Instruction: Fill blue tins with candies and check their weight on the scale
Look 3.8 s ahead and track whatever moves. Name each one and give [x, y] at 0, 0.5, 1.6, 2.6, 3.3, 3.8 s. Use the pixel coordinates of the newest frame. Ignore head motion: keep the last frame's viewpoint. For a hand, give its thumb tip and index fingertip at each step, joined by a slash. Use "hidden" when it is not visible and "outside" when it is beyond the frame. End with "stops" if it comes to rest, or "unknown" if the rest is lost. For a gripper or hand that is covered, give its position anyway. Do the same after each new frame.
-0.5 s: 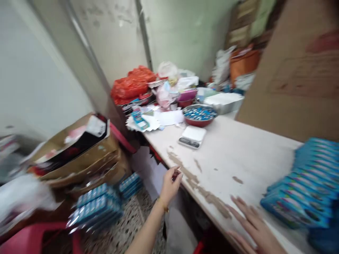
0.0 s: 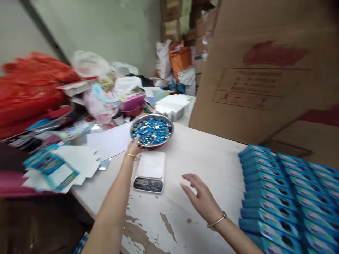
red metal bowl of blue caps: [152, 131] hidden [193, 175] [199, 160] stops
handful of blue and silver caps: hidden hidden hidden [226, 168] outside [335, 168]
right hand: [184, 185]/[181, 178] outside [193, 163]/[192, 161] [233, 159]/[223, 158] outside/[338, 178] outside/[322, 160]

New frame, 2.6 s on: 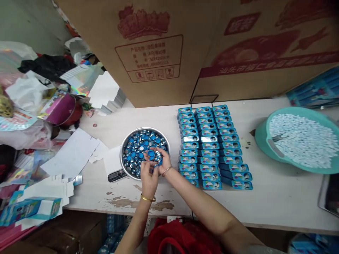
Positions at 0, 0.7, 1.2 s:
handful of blue and silver caps: [154, 156] [211, 143] [210, 126]
left hand: [158, 166]/[158, 165] [185, 106]/[186, 106] [188, 108]/[184, 104]
right hand: [158, 147]/[152, 148] [213, 134]/[207, 135] [214, 118]/[207, 121]

